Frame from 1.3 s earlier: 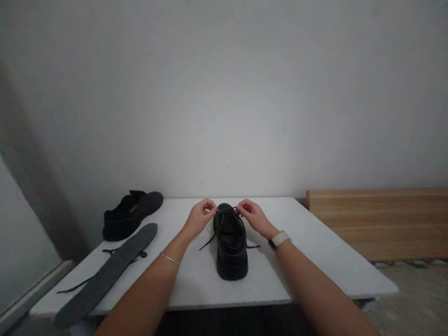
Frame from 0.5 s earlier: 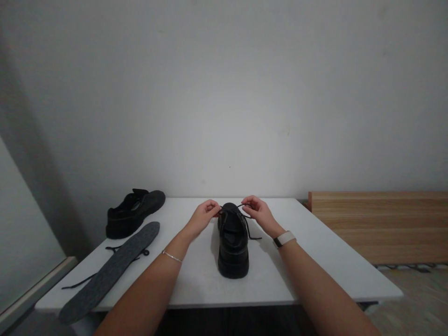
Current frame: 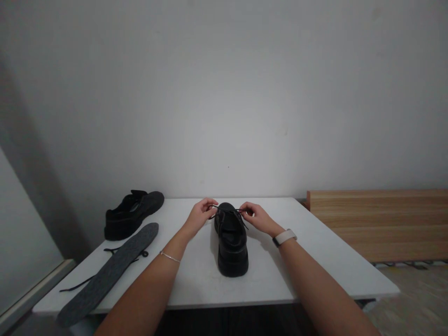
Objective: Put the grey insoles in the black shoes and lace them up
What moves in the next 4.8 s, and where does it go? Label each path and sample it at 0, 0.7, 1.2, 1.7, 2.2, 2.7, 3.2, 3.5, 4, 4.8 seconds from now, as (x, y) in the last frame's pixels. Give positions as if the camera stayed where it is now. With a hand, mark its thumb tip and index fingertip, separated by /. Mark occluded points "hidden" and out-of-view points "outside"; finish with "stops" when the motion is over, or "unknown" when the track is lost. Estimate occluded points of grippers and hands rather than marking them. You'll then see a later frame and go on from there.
black shoelace: (227, 211) (227, 209) (227, 209) (228, 209) (227, 209) (228, 210) (226, 210) (227, 209) (226, 205) (229, 197)
left hand: (219, 210)/(218, 205) (212, 203)/(209, 197) (204, 195)/(209, 197) (211, 200)/(214, 199) (222, 212)/(220, 211) (222, 212)/(220, 211) (217, 210)/(216, 205) (218, 213)/(219, 212) (215, 204)/(215, 208) (207, 197)/(207, 204)
right hand: (241, 214)/(241, 214) (259, 199)/(261, 201) (254, 212)/(252, 210) (239, 213)/(235, 211) (239, 211)/(239, 212) (238, 208)/(238, 207) (238, 208)/(238, 210) (240, 213)/(239, 207) (242, 209)/(239, 208) (252, 200)/(250, 198)

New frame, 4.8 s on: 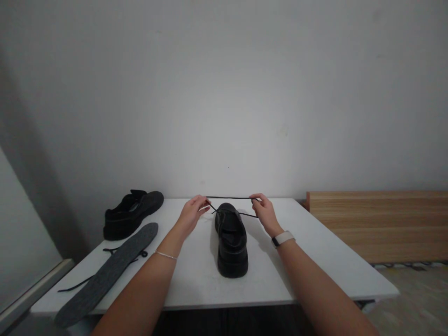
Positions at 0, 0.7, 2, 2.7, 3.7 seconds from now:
black shoelace: (229, 198) (234, 205) (138, 235) (127, 248) (127, 248)
left hand: (207, 197)/(206, 204) (209, 196)/(202, 205) (153, 230)/(142, 241) (230, 229)/(236, 218) (228, 210)/(229, 214)
right hand: (251, 200)/(250, 199) (245, 202)/(248, 210) (231, 229)/(231, 235) (234, 237)/(233, 249) unknown

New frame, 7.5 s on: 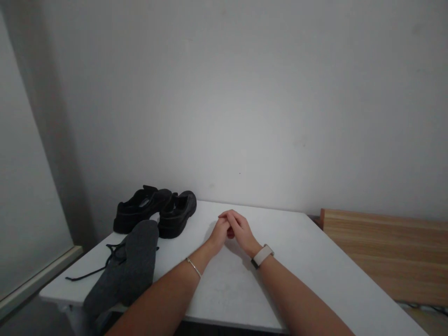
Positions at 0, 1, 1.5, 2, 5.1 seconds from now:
left hand: (237, 215)/(235, 231) (238, 206)/(244, 236) (235, 204)/(246, 235) (252, 211)/(254, 225) unknown
right hand: (230, 214)/(221, 219) (241, 208)/(234, 219) (249, 203)/(234, 215) (245, 209)/(241, 217) (222, 224)/(225, 231)

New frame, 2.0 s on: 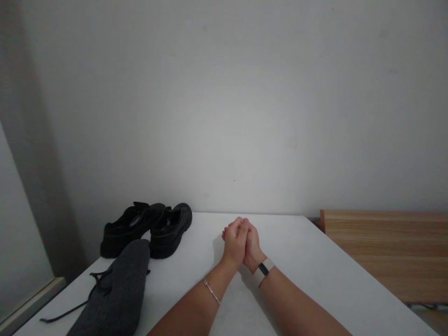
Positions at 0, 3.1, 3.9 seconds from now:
right hand: (241, 218)/(237, 227) (216, 237)/(220, 245) (243, 228)/(240, 225)

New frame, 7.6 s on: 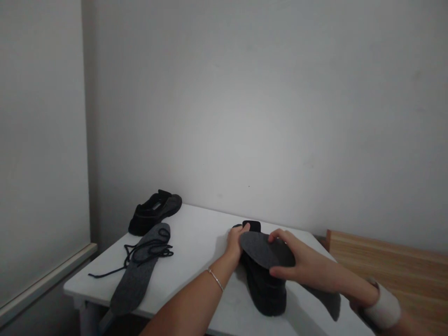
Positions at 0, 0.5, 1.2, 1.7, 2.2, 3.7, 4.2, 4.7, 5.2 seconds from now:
black shoe: (263, 278) (264, 274) (266, 276) (268, 277) (269, 277) (267, 280) (267, 280) (268, 279) (251, 269)
grey insole: (287, 264) (286, 265) (287, 276) (273, 270) hidden hidden hidden hidden hidden
left hand: (252, 225)/(254, 228) (249, 237)/(259, 233) (246, 240)/(258, 227) (247, 241)/(259, 228) (247, 242)/(260, 228) (248, 241)/(261, 227) (247, 240)/(260, 227) (246, 240)/(259, 228) (240, 234)/(250, 225)
right hand: (274, 272)/(270, 246) (270, 235)/(268, 248) (266, 258)/(267, 258) (259, 257)/(257, 252) (253, 244)/(248, 246) (253, 267)/(249, 258) unknown

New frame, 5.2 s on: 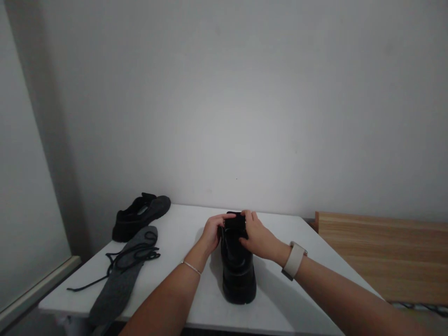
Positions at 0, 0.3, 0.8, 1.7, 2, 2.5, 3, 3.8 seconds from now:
black shoelace: (137, 253) (137, 253) (137, 253) (177, 215) (205, 210) (230, 214) (226, 224) (227, 224)
left hand: (225, 227)/(235, 217) (228, 225)/(229, 227) (234, 217)/(239, 234) (217, 211)/(217, 206) (207, 204)/(207, 198) (180, 205)/(182, 206) (173, 201)/(178, 200) (227, 224)/(225, 232)
right hand: (243, 238)/(240, 217) (251, 231)/(246, 226) (167, 246)/(166, 249) (192, 209)/(192, 214) (235, 201)/(236, 204) (274, 215)/(276, 214) (286, 209)/(286, 207) (254, 232)/(254, 233)

